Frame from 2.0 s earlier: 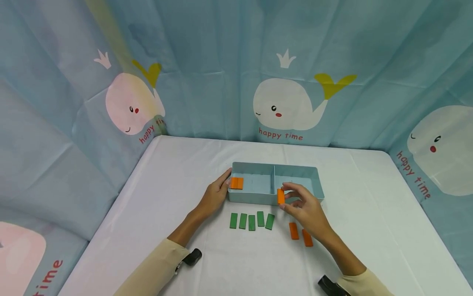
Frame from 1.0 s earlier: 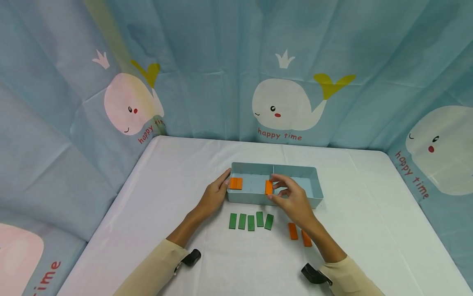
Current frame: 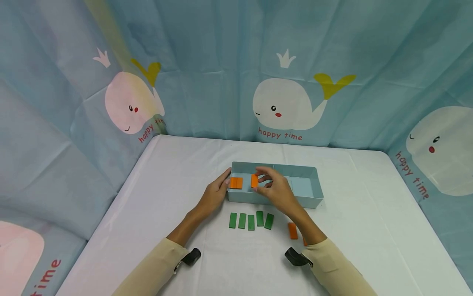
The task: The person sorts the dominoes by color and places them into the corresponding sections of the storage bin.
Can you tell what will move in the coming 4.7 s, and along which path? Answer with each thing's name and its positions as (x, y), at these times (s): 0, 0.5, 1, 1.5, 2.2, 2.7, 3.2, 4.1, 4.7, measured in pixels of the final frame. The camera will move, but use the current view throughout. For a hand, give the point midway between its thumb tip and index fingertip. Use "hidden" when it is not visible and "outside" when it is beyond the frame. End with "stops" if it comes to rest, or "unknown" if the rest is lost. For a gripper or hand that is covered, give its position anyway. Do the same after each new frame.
right hand: (250, 179) (245, 178) (241, 178) (240, 179) (240, 174) (246, 173) (252, 179) (269, 193) (276, 203)

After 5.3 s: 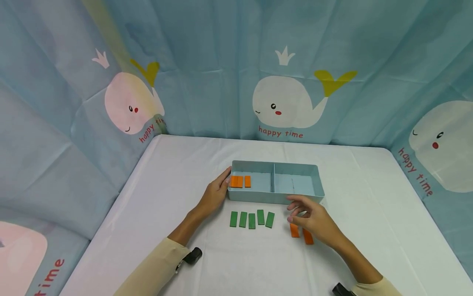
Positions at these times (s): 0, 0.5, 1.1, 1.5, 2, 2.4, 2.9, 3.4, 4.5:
orange domino: (308, 237) (308, 237) (308, 237) (308, 237) (308, 235) (307, 234) (306, 231) (299, 227) (286, 212)
right hand: (284, 210) (293, 217) (300, 230) (301, 234) (300, 235) (301, 233) (299, 230) (294, 226) (280, 212)

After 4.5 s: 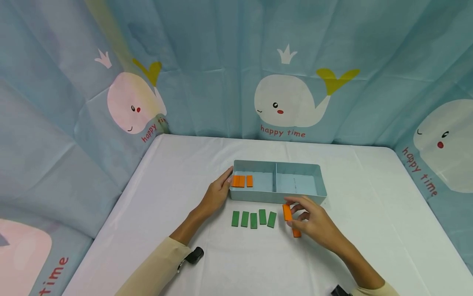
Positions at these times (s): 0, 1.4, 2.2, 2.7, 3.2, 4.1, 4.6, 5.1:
orange domino: (287, 212) (271, 188) (262, 180) (259, 178) (253, 178) (255, 178) hidden hidden
right hand: (282, 212) (266, 187) (257, 179) (252, 177) (246, 176) stops

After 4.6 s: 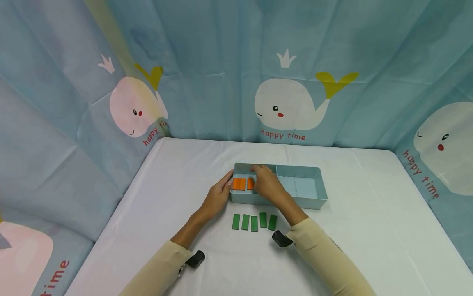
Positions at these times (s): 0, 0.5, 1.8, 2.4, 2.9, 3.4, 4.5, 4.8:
right hand: (249, 178) (249, 178) (264, 192) (272, 203) (279, 211) (286, 216) (291, 231) (291, 233)

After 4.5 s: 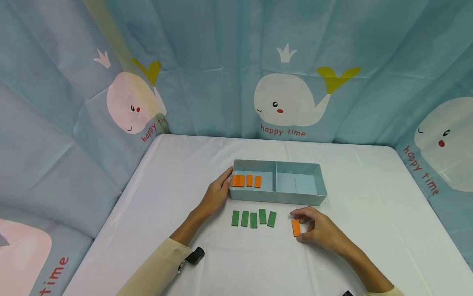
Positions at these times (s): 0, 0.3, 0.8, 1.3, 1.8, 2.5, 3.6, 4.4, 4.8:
orange domino: (296, 228) (296, 228) (294, 227) (288, 224) (278, 217) (267, 205) (252, 189) (245, 179) (244, 178)
right hand: (290, 228) (290, 230) (288, 228) (282, 225) (272, 218) (261, 206) (246, 188) (240, 178) (237, 177)

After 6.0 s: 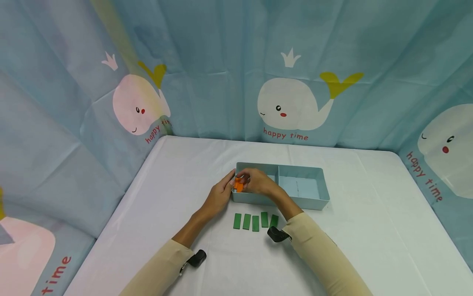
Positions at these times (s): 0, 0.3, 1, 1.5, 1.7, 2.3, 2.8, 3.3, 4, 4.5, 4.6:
right hand: (234, 185) (234, 186) (240, 180) (246, 182) (250, 185) (257, 198) (264, 207) (268, 214) (271, 218) (268, 222) (268, 222)

